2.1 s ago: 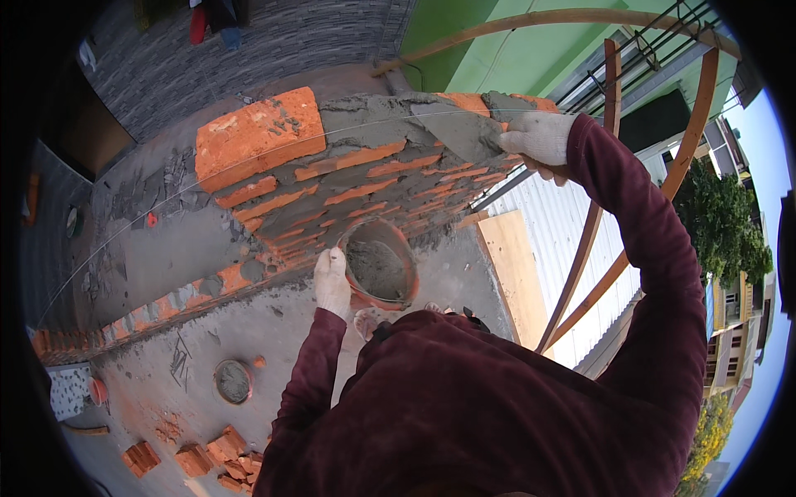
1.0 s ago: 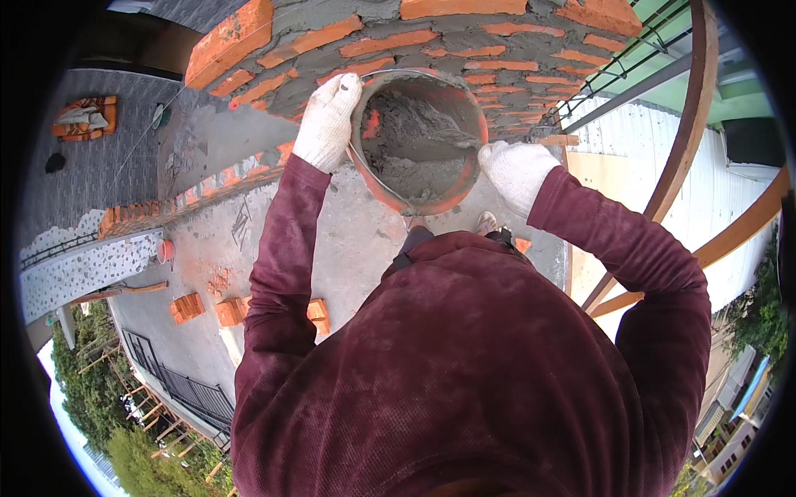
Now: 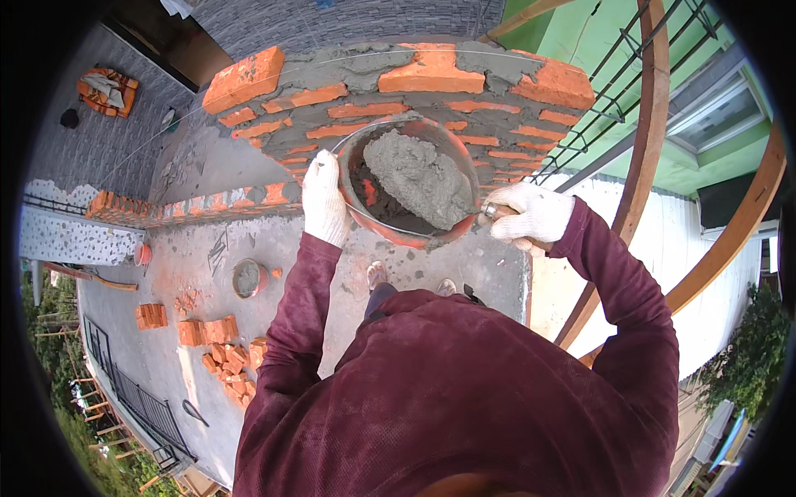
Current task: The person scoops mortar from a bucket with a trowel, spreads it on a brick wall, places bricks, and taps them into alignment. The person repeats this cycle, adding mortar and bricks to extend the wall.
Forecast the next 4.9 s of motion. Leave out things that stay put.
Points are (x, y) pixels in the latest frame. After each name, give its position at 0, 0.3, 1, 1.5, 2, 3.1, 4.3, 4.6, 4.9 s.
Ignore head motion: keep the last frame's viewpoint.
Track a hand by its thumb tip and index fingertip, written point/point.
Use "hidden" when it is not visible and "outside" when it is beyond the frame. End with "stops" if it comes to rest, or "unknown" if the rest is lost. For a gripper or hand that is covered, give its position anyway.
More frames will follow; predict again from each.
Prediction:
steel trowel with wooden handle: (445, 196) (472, 44) (489, 130) (406, 105) (496, 126) (464, 160) (419, 214) (433, 209) (508, 143)
orange mortar bucket: (408, 180) (396, 187) (372, 193) (363, 188) (371, 190) (431, 197) (437, 185) (435, 169) (448, 160)
left hand: (325, 154)/(341, 154) (325, 169)/(342, 176) (331, 165)/(341, 175) (322, 162)/(333, 173) (329, 155)/(342, 167) (410, 116)/(411, 131) (413, 112)/(421, 122) (382, 108)/(393, 123) (384, 111)/(397, 122)
right hand: (496, 231)/(497, 228) (533, 79)/(538, 77) (518, 169)/(506, 183) (415, 148)/(431, 149) (511, 176)/(511, 189) (487, 211)/(491, 190) (421, 264)/(427, 257) (453, 264)/(450, 252) (561, 211)/(549, 197)

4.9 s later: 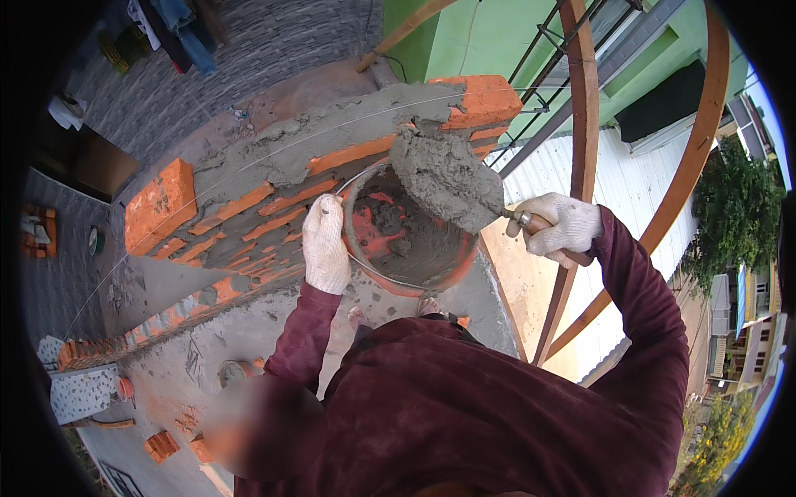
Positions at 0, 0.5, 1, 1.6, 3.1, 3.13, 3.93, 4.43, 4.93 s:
steel trowel with wooden handle: (463, 193) (459, 77) (462, 54) (414, 154) (493, 138) (493, 143) (446, 251) (471, 237) (467, 247)
orange mortar bucket: (408, 229) (402, 233) (413, 241) (343, 278) (360, 282) (359, 282) (435, 265) (462, 279) (458, 274)
left hand: (326, 199)/(342, 204) (335, 216)/(348, 225) (351, 218)/(363, 228) (298, 247)/(302, 257) (313, 250)/(324, 256) (312, 248)/(323, 255) (411, 186)/(410, 199) (447, 204)/(439, 213) (479, 215)/(471, 207)
right hand: (535, 245)/(517, 231) (524, 100)/(516, 87) (531, 61)/(514, 52) (416, 196)/(387, 205) (530, 147)/(530, 175) (535, 151)/(532, 179) (487, 280)/(484, 261) (489, 291)/(489, 280) (492, 290)/(490, 277)

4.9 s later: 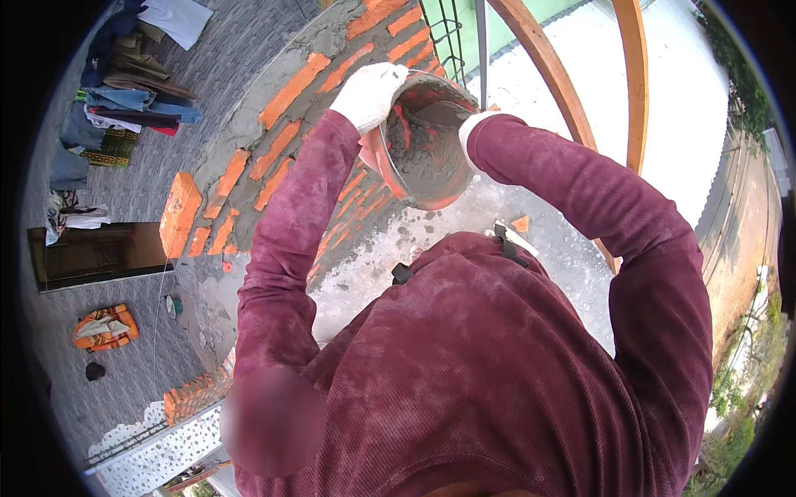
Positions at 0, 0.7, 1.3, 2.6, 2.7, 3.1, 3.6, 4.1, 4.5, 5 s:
steel trowel with wooden handle: (442, 122) (424, 166) (376, 111) (372, 18) (361, 27) (427, 115) (443, 127) (453, 148) (423, 198) (402, 93)
orange mortar bucket: (423, 139) (421, 128) (400, 133) (392, 180) (394, 178) (403, 155) (433, 145) (434, 137) (421, 169) (358, 239)
left hand: (402, 76)/(401, 77) (342, 76)/(343, 64) (308, 160)/(331, 151) (334, 163)/(350, 168) (333, 161)/(350, 166) (334, 125)/(354, 135) (362, 95)/(372, 110) (379, 88)/(383, 91) (362, 139)/(362, 135) (299, 243)/(312, 239)
right hand: (488, 152)/(485, 142) (468, 210)/(468, 212) (417, 153)/(417, 151) (397, 34)/(379, 55) (384, 46)/(372, 71) (478, 162)/(467, 137) (498, 154)/(483, 131) (507, 177)/(498, 159) (474, 200)/(461, 211) (458, 141)/(437, 138)

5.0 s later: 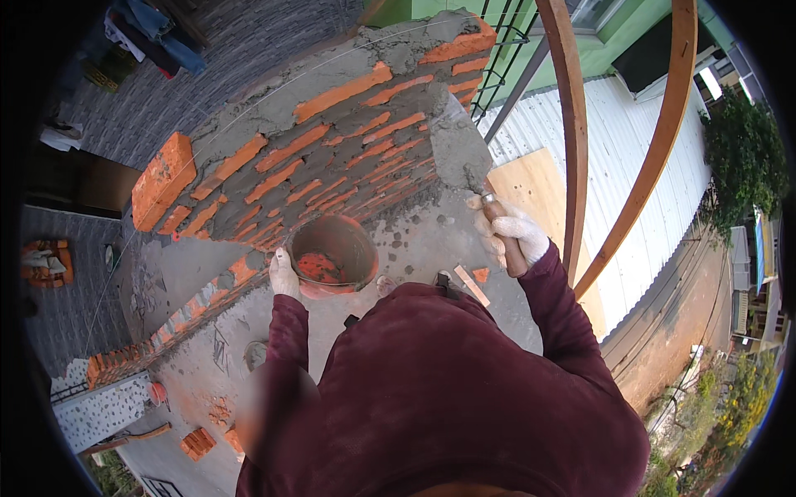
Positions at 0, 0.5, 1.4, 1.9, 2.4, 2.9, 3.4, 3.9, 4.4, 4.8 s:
steel trowel with wooden handle: (461, 152) (516, 206) (364, 152) (354, 268) (350, 293) (399, 310) (382, 321) (282, 375) (249, 204) (247, 76)
orange mortar bucket: (332, 256) (283, 315) (298, 375) (343, 344) (372, 337) (370, 411) (370, 411) (370, 411) hidden hidden
orange clay brick: hidden hidden hidden (406, 420) (406, 420) (406, 420) (409, 421) (348, 386) (249, 317) (160, 194)
left hand: (276, 248)/(287, 245) (241, 306)/(252, 307) (255, 384)/(268, 380) (339, 384)/(346, 376) (392, 358)/(397, 358) (377, 416)/(390, 425) (398, 416)/(413, 417) (364, 414)/(352, 391) (241, 351)/(221, 309) (173, 205)/(146, 115)
right hand: (502, 222)/(474, 205) (464, 206)/(473, 210) (358, 169)/(337, 183) (367, 280)/(364, 268) (381, 292)/(381, 290) (424, 312)/(423, 307) (407, 324)/(405, 316) (340, 401)/(332, 387) (285, 328)/(290, 295) (225, 253)/(238, 206)

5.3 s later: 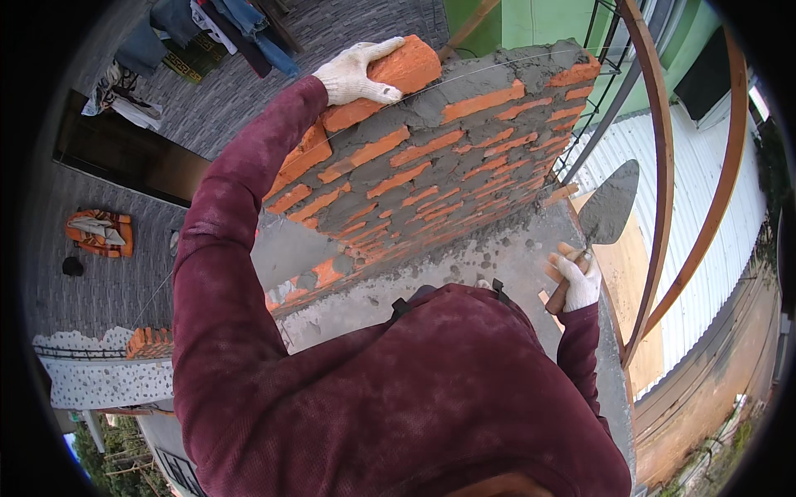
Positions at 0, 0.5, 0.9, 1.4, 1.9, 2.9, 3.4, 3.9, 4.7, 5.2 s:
steel trowel with wooden handle: (607, 209) (584, 222) (563, 197) (498, 56) (422, 46) (444, 89) (431, 102) (447, 60) (464, 83) (396, 68)
orange clay brick: (383, 82) (399, 91) (405, 95) (411, 94) (427, 94) (433, 92) (452, 90) (453, 89) (449, 92) (439, 89)
left hand: (400, 100)/(404, 42) (410, 110)/(414, 53) (416, 116)/(414, 55) (363, 98)/(366, 64) (375, 104)/(372, 70) (366, 107)/(357, 72) (380, 104)/(367, 76) (380, 103)/(370, 74) (381, 103)/(376, 76) (374, 95)/(366, 79)
right hand: (562, 260)/(567, 254) (540, 266)/(545, 260) (526, 246)/(530, 242) (508, 147)/(524, 122) (442, 67)/(460, 61) (398, 55)/(415, 51) (379, 50)/(403, 48) (385, 21)/(415, 29) (408, 45)/(438, 49) (410, 74)/(429, 69)

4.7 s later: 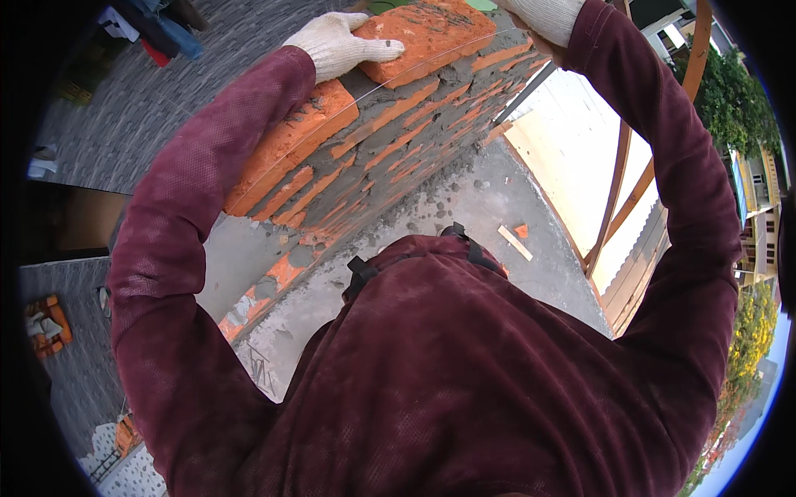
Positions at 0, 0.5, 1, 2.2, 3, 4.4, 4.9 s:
steel trowel with wooden handle: (542, 45) (442, 10) (392, 82) (315, 358) (322, 387) (417, 236) (533, 296)
orange mortar bucket: (313, 363) (313, 363) (313, 363) (313, 363) (313, 363) (413, 253) (420, 258)
short steel rebar rod: hidden hidden (258, 349) (258, 349) (260, 349) (318, 345) (458, 323)
left hand: (404, 51)/(370, 20) (414, 39)/(374, 20) (183, 463)/(170, 444) (307, 443)/(304, 440) (275, 355)/(274, 358) (307, 382)/(310, 377) (410, 338)/(420, 330)
right hand: outside (477, 20)/(477, 17) (479, 186)/(460, 165) (335, 377)/(339, 376) (330, 406)/(330, 402) (402, 262)/(406, 260) (457, 318)/(459, 315)

